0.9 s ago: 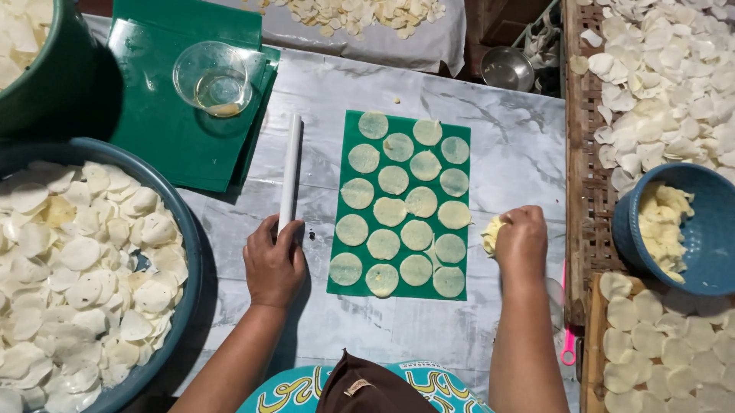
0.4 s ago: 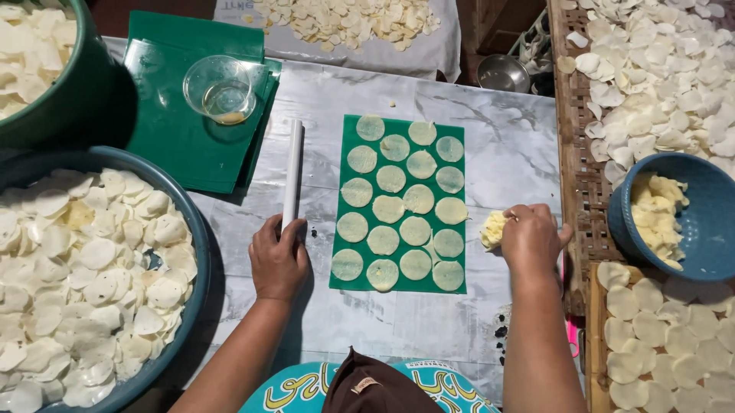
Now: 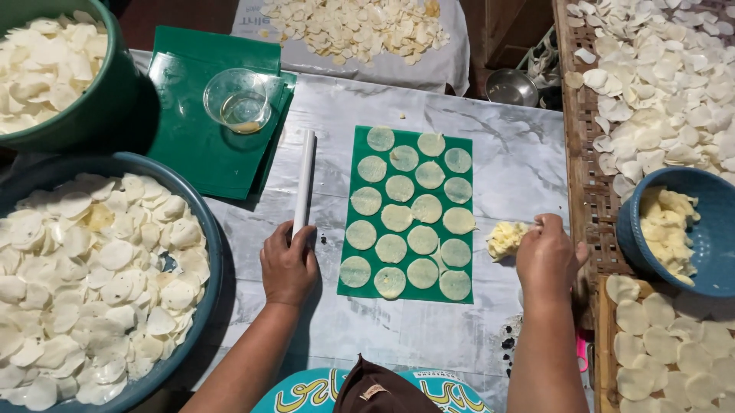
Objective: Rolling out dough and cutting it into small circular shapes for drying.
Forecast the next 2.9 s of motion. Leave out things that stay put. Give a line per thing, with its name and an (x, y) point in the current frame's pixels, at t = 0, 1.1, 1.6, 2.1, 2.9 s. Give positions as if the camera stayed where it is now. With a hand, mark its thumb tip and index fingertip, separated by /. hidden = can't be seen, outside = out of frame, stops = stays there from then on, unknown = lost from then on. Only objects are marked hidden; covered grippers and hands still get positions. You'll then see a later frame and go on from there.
left hand: (309, 248)/(316, 226) (310, 247)/(312, 226) (310, 245)/(312, 226) (310, 243)/(306, 220) (294, 239)/(281, 222)
right hand: (535, 231)/(528, 227) (430, 306)/(416, 301) (416, 281)/(399, 300) (413, 274)/(393, 290) (427, 256)/(405, 269)

